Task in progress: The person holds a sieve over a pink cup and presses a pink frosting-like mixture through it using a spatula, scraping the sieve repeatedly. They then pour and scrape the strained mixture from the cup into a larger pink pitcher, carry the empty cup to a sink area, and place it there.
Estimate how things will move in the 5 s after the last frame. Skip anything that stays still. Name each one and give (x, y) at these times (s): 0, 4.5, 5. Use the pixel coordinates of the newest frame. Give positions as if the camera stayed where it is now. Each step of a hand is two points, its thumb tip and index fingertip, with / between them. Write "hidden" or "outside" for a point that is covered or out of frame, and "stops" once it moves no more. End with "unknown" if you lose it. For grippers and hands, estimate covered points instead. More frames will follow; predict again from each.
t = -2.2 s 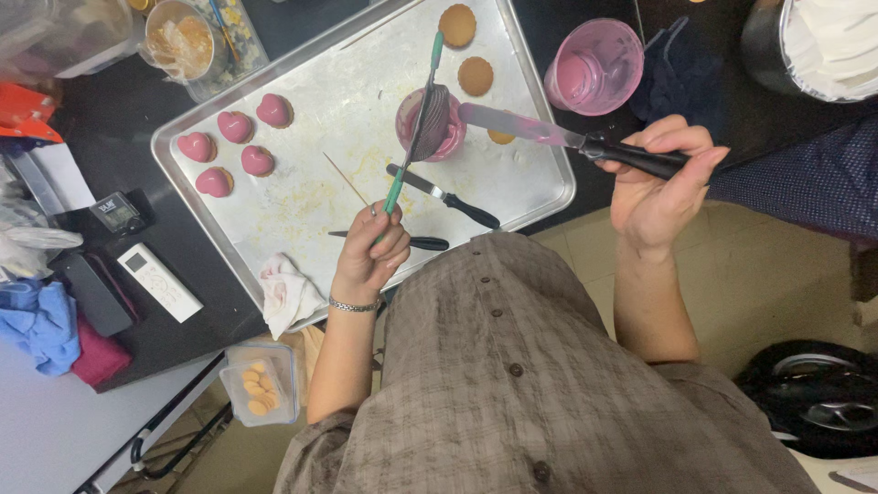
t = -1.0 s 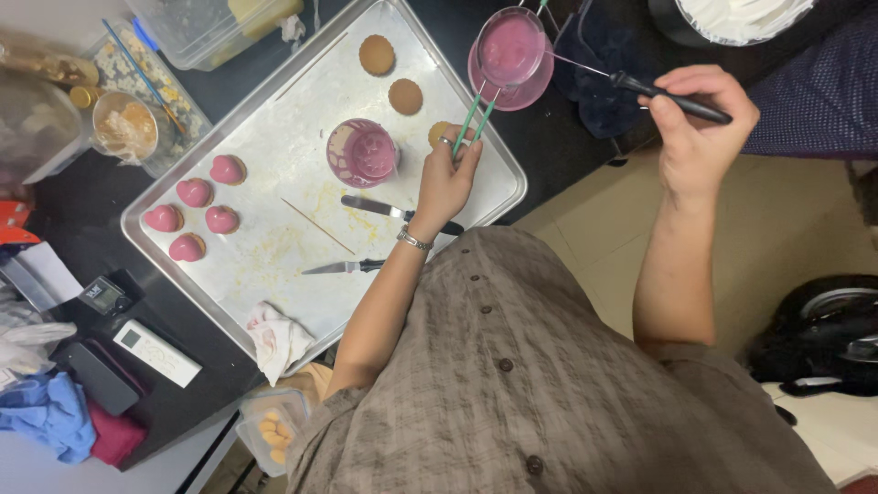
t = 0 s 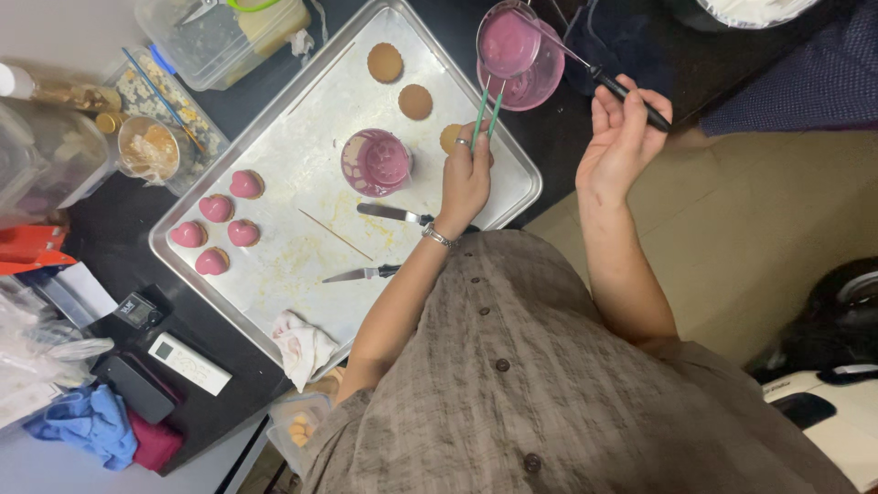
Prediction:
left hand: (481, 134)/(487, 122) (472, 125)/(474, 103) (467, 127)/(469, 104)

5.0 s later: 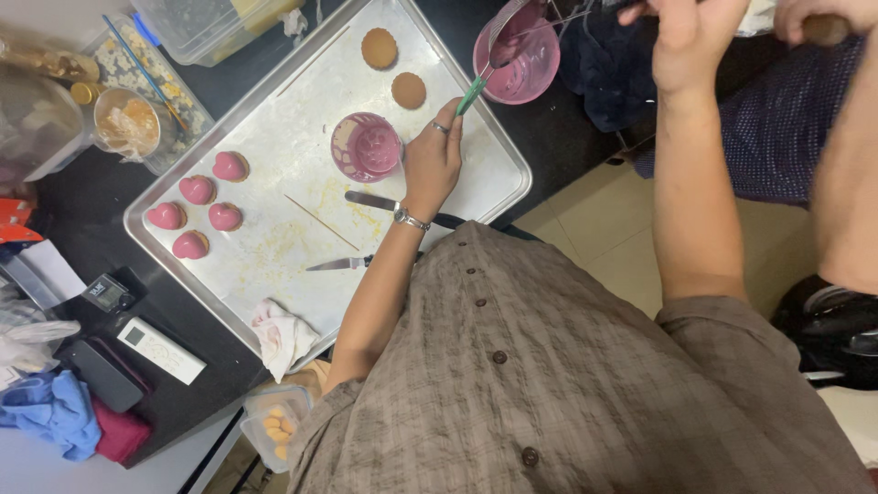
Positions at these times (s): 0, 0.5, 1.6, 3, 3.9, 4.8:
large offset spatula with black handle: hidden (579, 5) (624, 42) (599, 82) (586, 82) (585, 105)

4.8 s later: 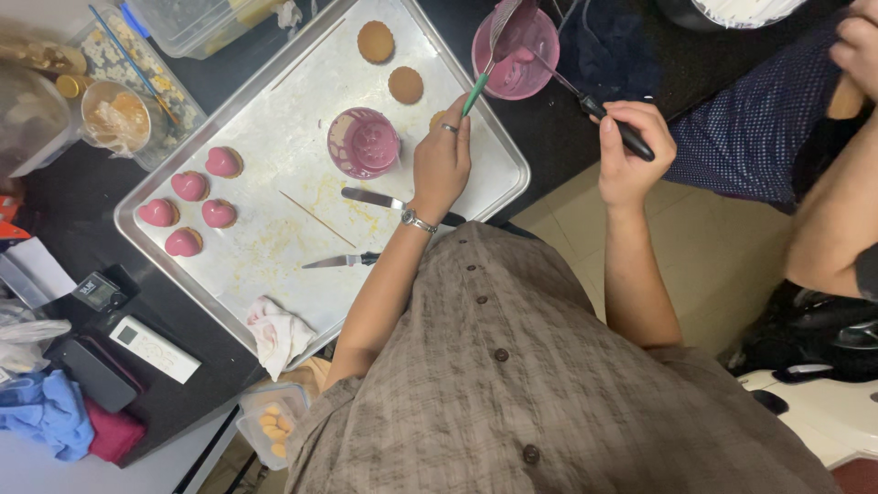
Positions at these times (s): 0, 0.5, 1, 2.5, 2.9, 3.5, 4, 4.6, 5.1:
large offset spatula with black handle: (584, 100) (584, 99) (588, 99) (599, 97) (605, 96) (556, 112) (624, 89) (623, 85) (578, 103)
left hand: (464, 121)/(468, 93) (460, 121)/(462, 91) (461, 120)/(463, 92) (462, 119)/(463, 90) (461, 119)/(461, 92) (458, 116)/(480, 112) (463, 114)/(480, 109) (462, 117)/(478, 111) (473, 124)/(475, 101)
right hand: (605, 114)/(610, 112) (605, 116)/(612, 114) (608, 117)/(616, 113) (622, 118)/(629, 113) (629, 120)/(636, 115) (571, 153)/(575, 145) (677, 120)/(675, 103) (672, 108)/(670, 105) (630, 126)/(622, 129)

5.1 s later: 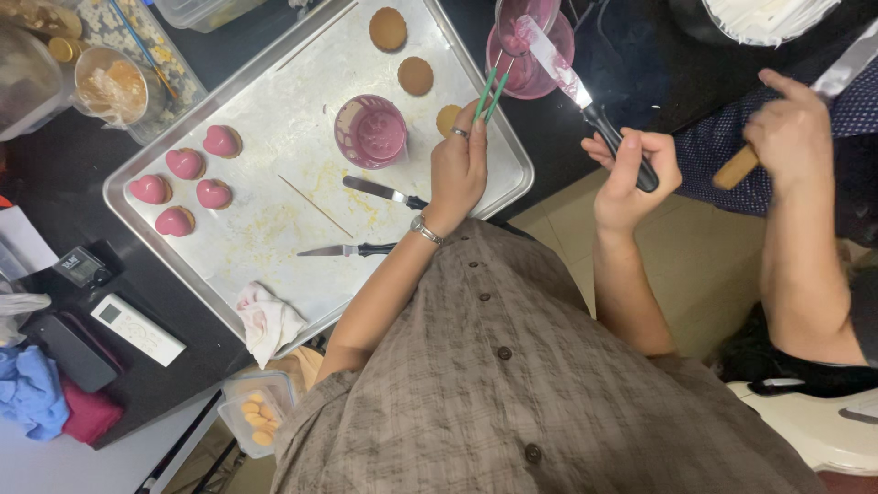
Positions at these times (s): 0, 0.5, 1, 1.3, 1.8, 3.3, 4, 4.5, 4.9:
large offset spatula with black handle: (587, 107) (620, 90) (608, 104) (600, 108) (574, 111) (620, 99) (599, 115) stops
left hand: (480, 121)/(484, 98) (478, 123)/(482, 93) (469, 125)/(476, 98) (471, 124)/(476, 97) (475, 128)/(480, 101) (464, 109)/(477, 93) (470, 106)/(475, 86) (475, 117)/(479, 86) (478, 118)/(482, 88)
right hand: (637, 134)/(628, 137) (636, 128)/(648, 124) (663, 131)/(652, 134) (654, 133)/(642, 135) (618, 132)/(605, 133) (644, 143)/(657, 140) (633, 143)/(638, 133) (622, 148)/(632, 142) (618, 153)/(627, 147)

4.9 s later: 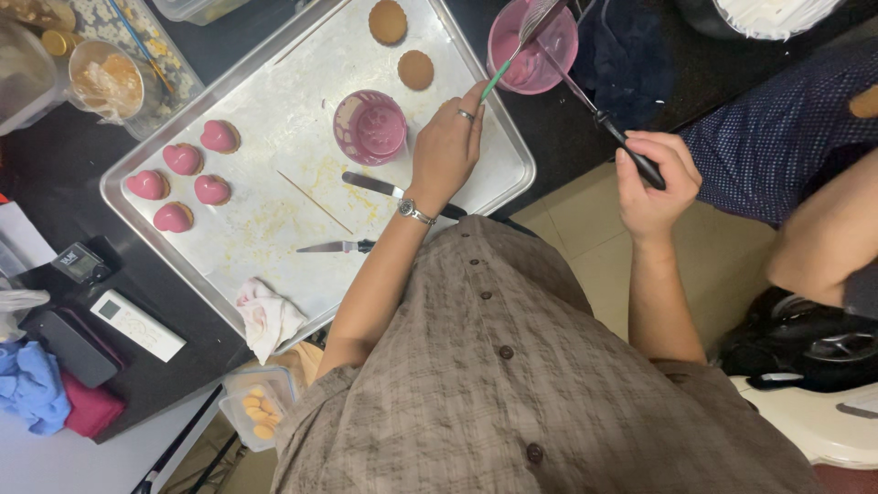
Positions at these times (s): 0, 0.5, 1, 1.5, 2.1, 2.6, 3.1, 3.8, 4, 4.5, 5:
small metal sieve with green handle: (536, 22) (531, 20) (526, 19) (512, 17) (507, 17) (526, 28) (534, 37) (556, 48) (552, 50) (554, 54) (556, 45)
large offset spatula with black handle: (597, 114) (587, 118) (590, 116) (599, 115) (644, 94) (586, 77) (590, 111) (645, 99) (610, 130) (651, 109) (617, 129)
left hand: (479, 112)/(483, 82) (477, 109)/(480, 77) (473, 108)/(476, 78) (467, 105)/(471, 78) (468, 104)/(481, 86) (477, 116)/(494, 107) (470, 114)/(487, 114) (480, 119)/(491, 108) (479, 122)/(489, 111) (476, 123)/(486, 110) (477, 119)/(484, 105)
right hand: (621, 149)/(630, 143) (613, 151)/(619, 144) (611, 149)/(617, 141) (621, 150)/(630, 142) (667, 133)/(686, 131) (608, 117)/(623, 108) (611, 141)/(630, 123) (656, 141)/(677, 122) (635, 155)/(653, 141) (657, 150)/(675, 132) (640, 155)/(658, 142)

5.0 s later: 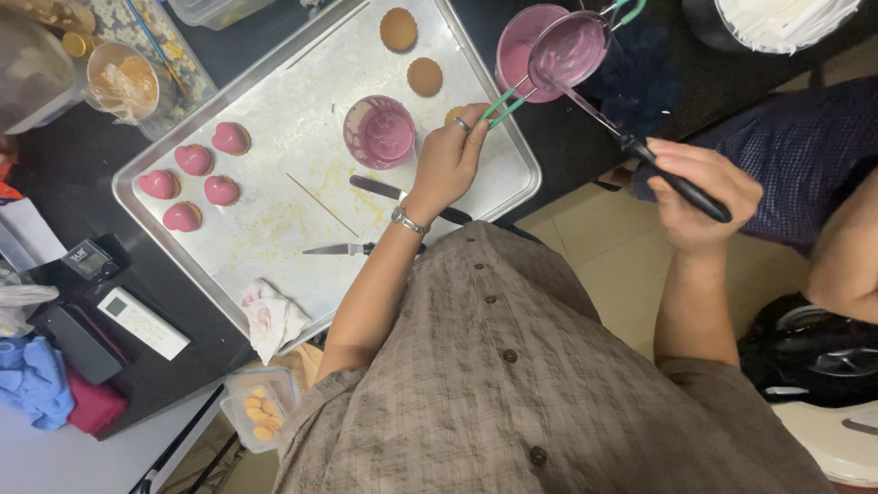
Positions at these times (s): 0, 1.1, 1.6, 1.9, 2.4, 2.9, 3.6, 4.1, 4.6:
large offset spatula with black handle: (623, 139) (613, 144) (613, 144) (602, 147) (599, 150) (646, 123) (661, 103) (674, 113) (671, 106)
right hand: (645, 164)/(663, 152) (633, 173)/(652, 159) (633, 176)/(652, 166) (617, 182)/(635, 175) (602, 189)/(623, 180) (708, 160)/(702, 142) (718, 122)/(699, 115) (737, 143)/(749, 121) (741, 114)/(725, 107)

